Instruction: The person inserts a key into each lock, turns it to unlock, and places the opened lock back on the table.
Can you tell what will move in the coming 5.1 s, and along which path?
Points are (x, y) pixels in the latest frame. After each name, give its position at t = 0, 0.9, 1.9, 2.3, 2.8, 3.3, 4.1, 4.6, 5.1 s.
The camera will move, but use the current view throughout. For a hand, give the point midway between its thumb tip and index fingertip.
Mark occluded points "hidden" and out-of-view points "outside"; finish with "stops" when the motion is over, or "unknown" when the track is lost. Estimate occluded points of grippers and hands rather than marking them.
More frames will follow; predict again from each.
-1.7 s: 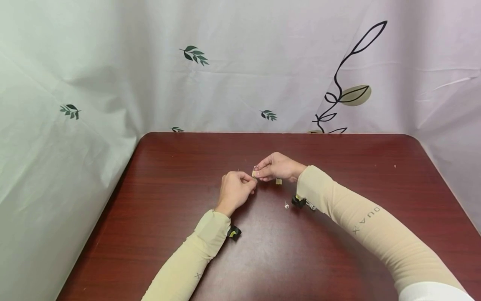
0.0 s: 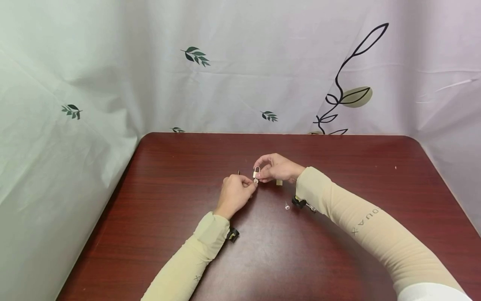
left hand: (253, 187) (251, 194) (248, 194) (247, 193) (261, 196) (278, 204) (284, 207) (280, 205) (277, 207)
right hand: (252, 174) (252, 176) (250, 179) (250, 178) (252, 176) (255, 175) (271, 172) (274, 177) (275, 181)

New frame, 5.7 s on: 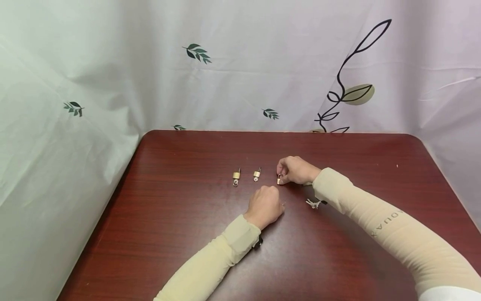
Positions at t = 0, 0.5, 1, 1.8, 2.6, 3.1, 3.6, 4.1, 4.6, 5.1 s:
small brass padlock: (280, 180) (279, 177) (277, 171) (274, 173) stops
left hand: (276, 209) (272, 204) (264, 185) stops
right hand: (277, 181) (275, 180) (273, 173) (271, 175) stops

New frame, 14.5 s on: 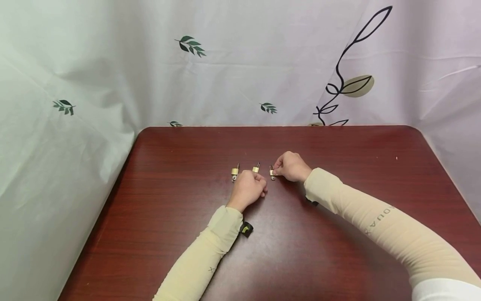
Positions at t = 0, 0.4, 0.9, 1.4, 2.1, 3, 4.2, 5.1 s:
larger brass padlock: hidden hidden (306, 174) (306, 175) (306, 174) (305, 174) (300, 169) (297, 166)
bunch of silver keys: (310, 197) (310, 197) (310, 197) (310, 197) hidden hidden (302, 181) (294, 179)
left hand: (262, 185) (265, 184) (276, 184) (296, 188) (316, 199) (311, 201) (302, 186) (295, 182)
right hand: (271, 173) (276, 167) (293, 162) (303, 166) (305, 171) (304, 176) (297, 170) (296, 167)

